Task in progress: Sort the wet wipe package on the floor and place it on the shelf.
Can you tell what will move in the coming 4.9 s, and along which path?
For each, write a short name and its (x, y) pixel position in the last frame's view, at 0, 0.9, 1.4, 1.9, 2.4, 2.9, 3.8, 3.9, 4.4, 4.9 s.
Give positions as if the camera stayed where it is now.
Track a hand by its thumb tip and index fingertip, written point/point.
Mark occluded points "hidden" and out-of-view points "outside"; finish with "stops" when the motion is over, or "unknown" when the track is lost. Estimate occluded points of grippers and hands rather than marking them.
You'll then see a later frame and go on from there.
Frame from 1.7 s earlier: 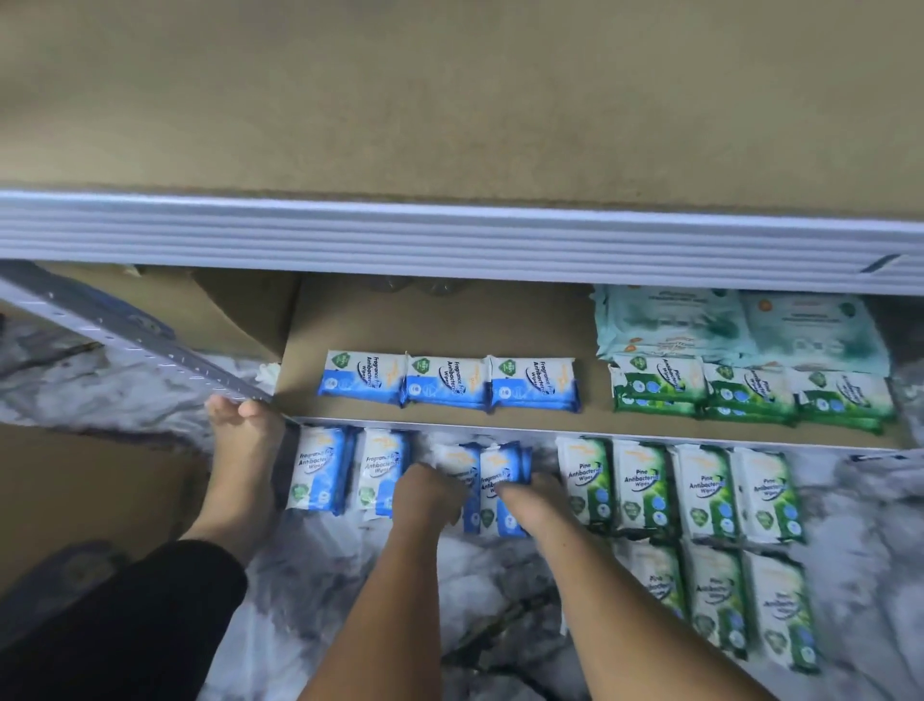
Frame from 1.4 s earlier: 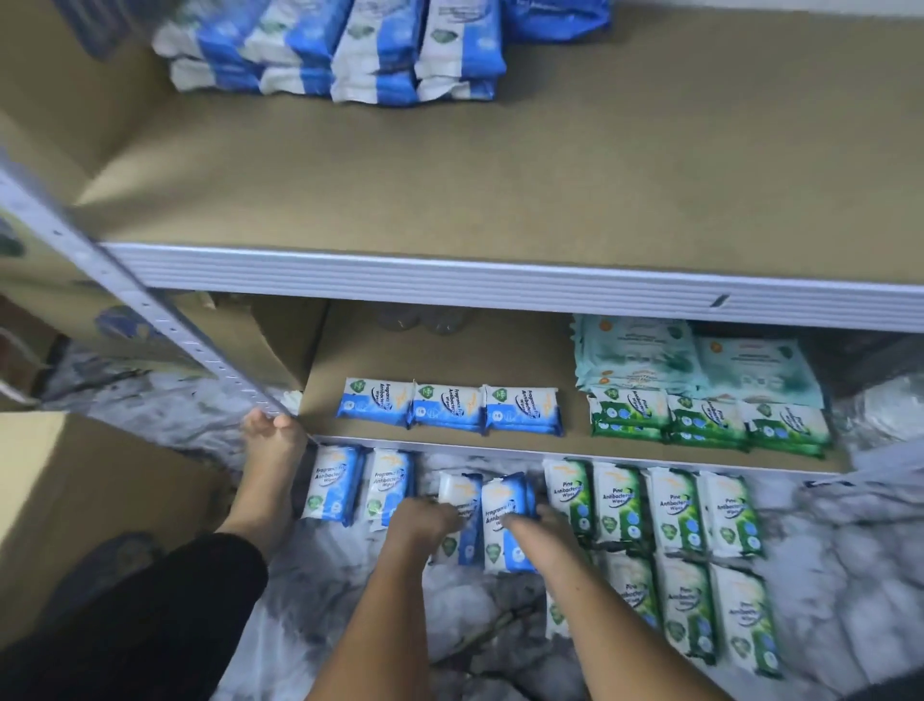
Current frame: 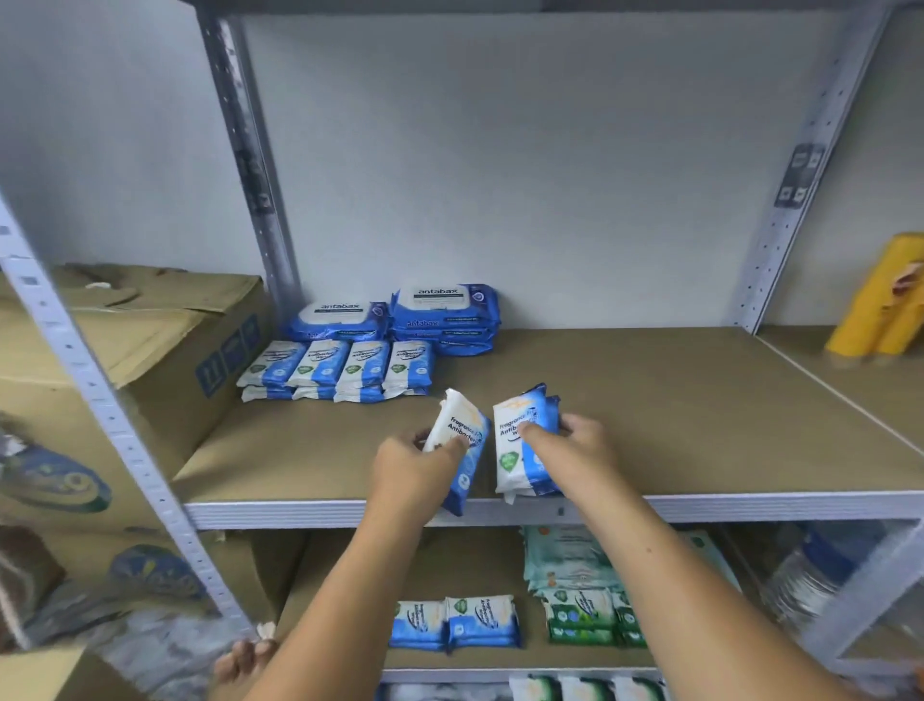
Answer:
small blue and white wipe packs: (456, 448) (455, 442) (467, 374) (462, 363) stops
small blue and white wipe packs: (525, 445) (531, 442) (519, 362) (504, 333) stops
left hand: (460, 432)/(445, 429) (452, 480)/(464, 439) (465, 403)/(465, 378) (459, 390)/(466, 357) (440, 396)/(432, 361) (324, 570)/(346, 550) outside outside outside outside
right hand: (522, 427)/(525, 437) (539, 477)/(518, 438) (535, 393)/(517, 363) (512, 362)/(500, 326) (510, 397)/(501, 379) (467, 482)/(455, 463) outside outside outside outside

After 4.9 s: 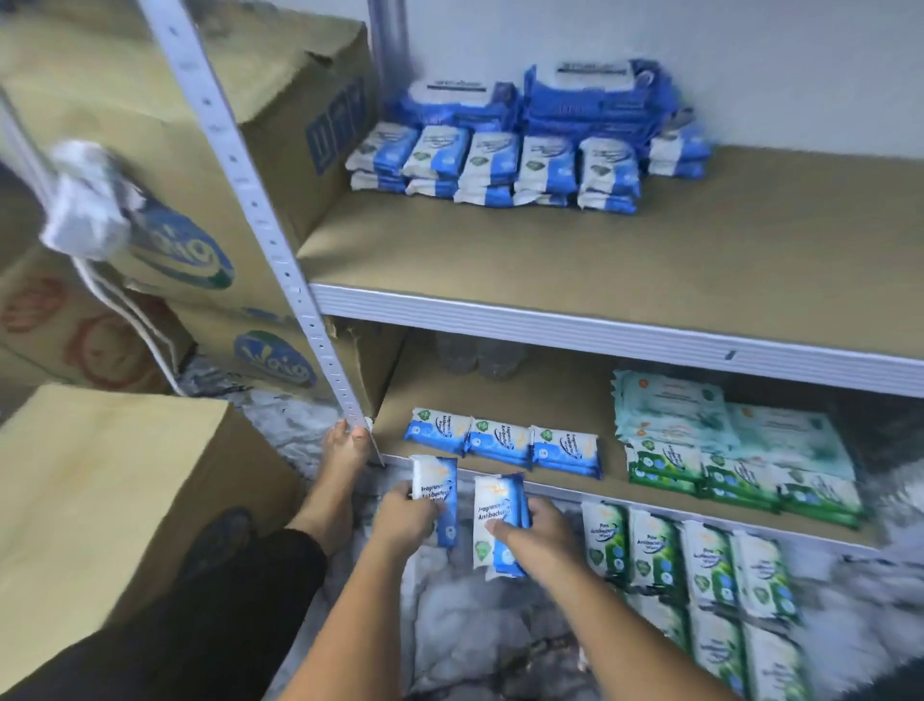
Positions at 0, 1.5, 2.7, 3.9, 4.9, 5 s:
small blue and white wipe packs: (435, 500) (486, 252) (385, 221) (352, 204) stops
small blue and white wipe packs: (500, 525) (583, 275) (457, 237) (413, 218) stops
left hand: (444, 512)/(436, 502) (494, 233)/(458, 229) (370, 274)/(395, 228) (362, 299)/(370, 233) (497, 433)/(503, 398) (497, 425)/(504, 397)
right hand: (489, 523)/(509, 519) (582, 248)/(602, 229) (470, 264)/(443, 223) (488, 310)/(465, 249) (605, 465)/(607, 477) (598, 463)/(602, 479)

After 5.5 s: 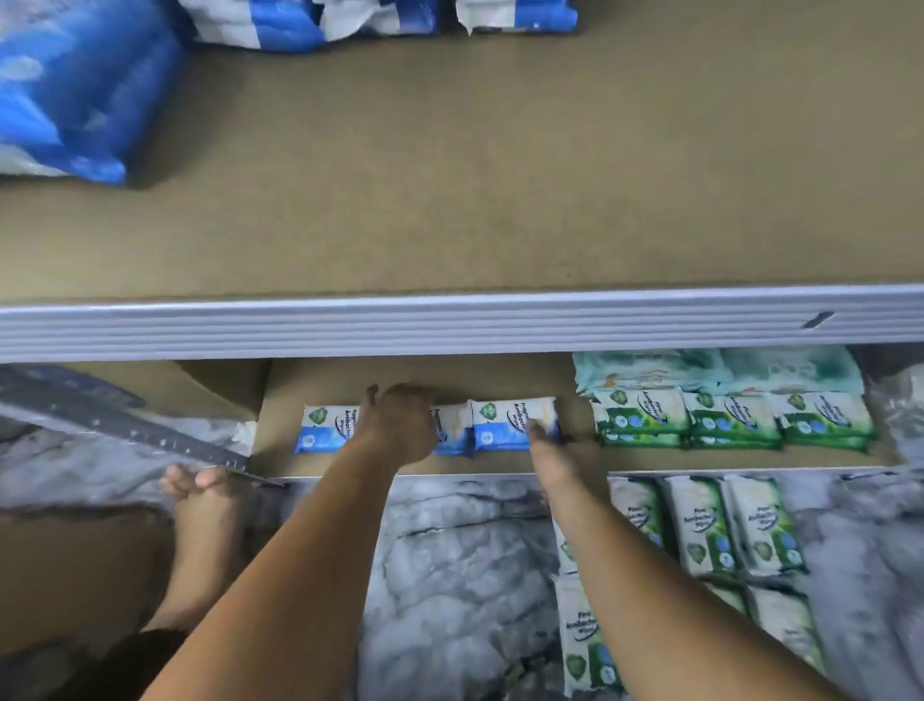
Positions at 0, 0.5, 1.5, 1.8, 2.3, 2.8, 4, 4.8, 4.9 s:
small blue and white wipe packs: (440, 429) (448, 433) (435, 644) (315, 630) (268, 148) (274, 153) (211, 79) (208, 41) (195, 35)
small blue and white wipe packs: (514, 423) (524, 422) (676, 591) (802, 465) (494, 159) (483, 192) (409, 108) (368, 70) (363, 59)
left hand: (426, 416)/(432, 392) (437, 424)/(444, 408) (464, 698)/(435, 620) unknown
right hand: (530, 418)/(539, 443) (531, 420)/(556, 428) (667, 574)/(665, 555) unknown

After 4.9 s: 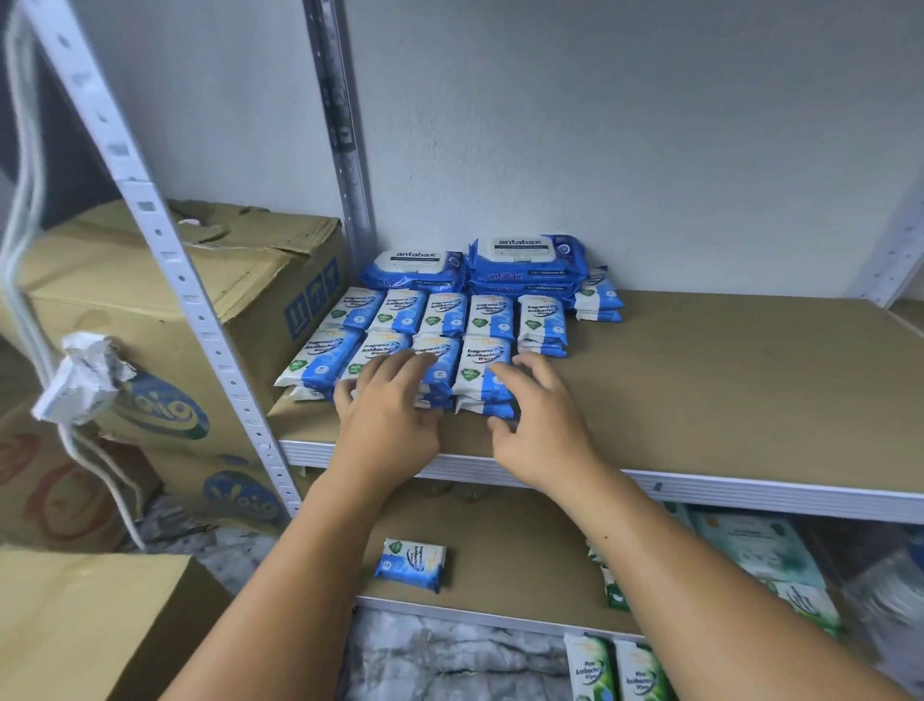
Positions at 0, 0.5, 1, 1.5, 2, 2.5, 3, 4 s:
small blue and white wipe packs: (411, 564) (411, 564) (411, 564) (421, 561) (429, 580) (474, 594) (579, 469) (573, 436)
left hand: (430, 412)/(432, 356) (392, 492)/(400, 505) (392, 560)/(395, 529) (421, 550)/(422, 541) (438, 571)/(424, 562) (494, 584)/(481, 574) (595, 444)/(556, 429) (573, 479)/(607, 429)
right hand: (491, 420)/(491, 366) (518, 527)/(497, 519) (553, 547)/(542, 547) (497, 565)/(500, 544) (493, 574)/(498, 542) (563, 562)/(540, 527) (674, 441)/(642, 428) (621, 411)/(604, 390)

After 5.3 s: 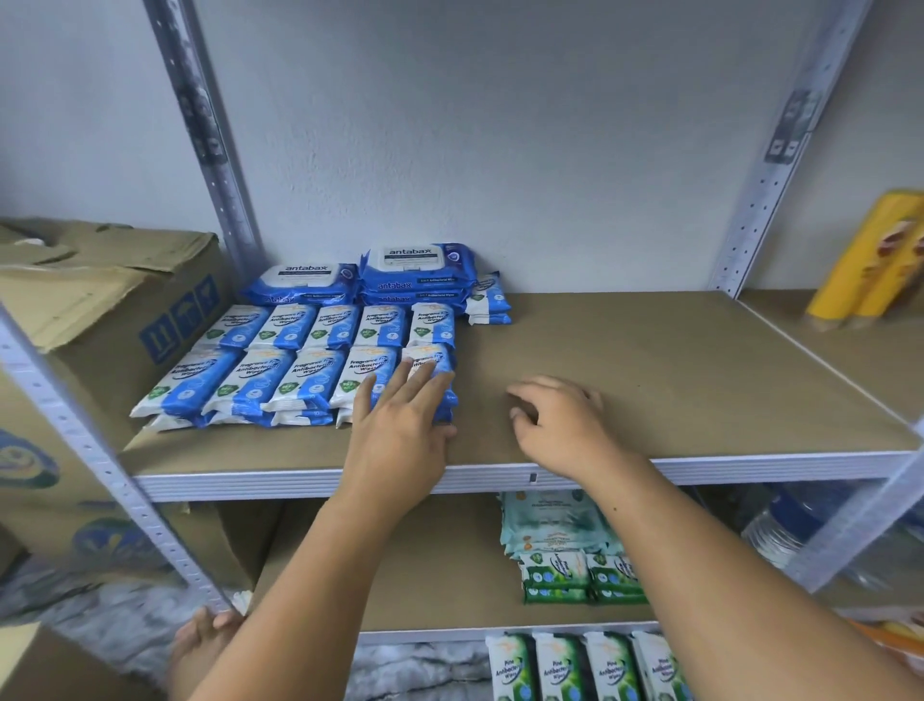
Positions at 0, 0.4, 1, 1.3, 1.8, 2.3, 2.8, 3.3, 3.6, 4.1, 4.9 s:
stack of large teal wipe packs: (552, 522) (552, 522) (552, 522) (552, 522) (547, 511) (547, 510) (553, 511) (572, 506) (595, 578) (695, 605) (639, 383)
left hand: (444, 426)/(445, 374) (518, 544)/(534, 523) (525, 615)/(536, 597) (518, 547)/(509, 526) (539, 506)/(519, 500) (533, 512)/(515, 499) (539, 507)/(516, 492) (547, 500)/(548, 483) (575, 580)/(549, 528) (665, 583)/(599, 488) (614, 355)/(562, 310)
right hand: (515, 406)/(505, 386) (652, 478)/(617, 469) (676, 627)/(648, 612) (621, 537)/(609, 504) (576, 510)/(583, 487) (547, 506)/(585, 475) (559, 516)/(587, 482) (578, 511)/(604, 478) (601, 584)/(633, 537) (724, 609)/(755, 517) (664, 363)/(697, 329)

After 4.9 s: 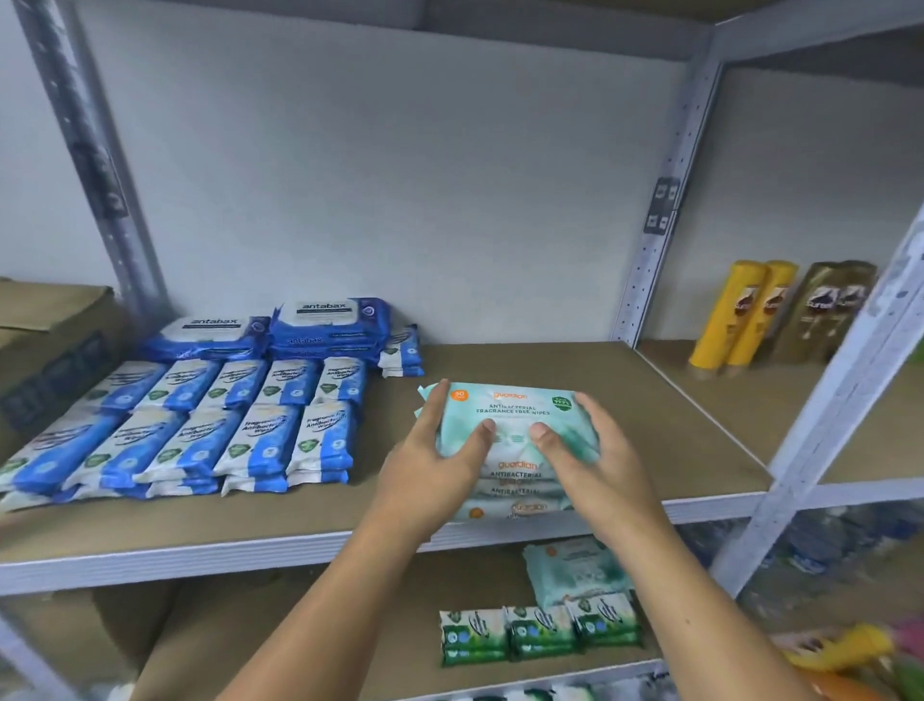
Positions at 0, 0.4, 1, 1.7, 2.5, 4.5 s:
stack of large teal wipe packs: (510, 445) (506, 444) (503, 430) (485, 336) (494, 329) hidden
left hand: (488, 417)/(447, 372) (489, 424)/(446, 380) (495, 490)/(494, 418) (481, 368)/(478, 321) (464, 406)/(457, 361) unknown
right hand: (535, 423)/(570, 389) (539, 419)/(569, 388) (545, 486)/(537, 408) (518, 367)/(507, 323) (551, 432)/(536, 403) unknown

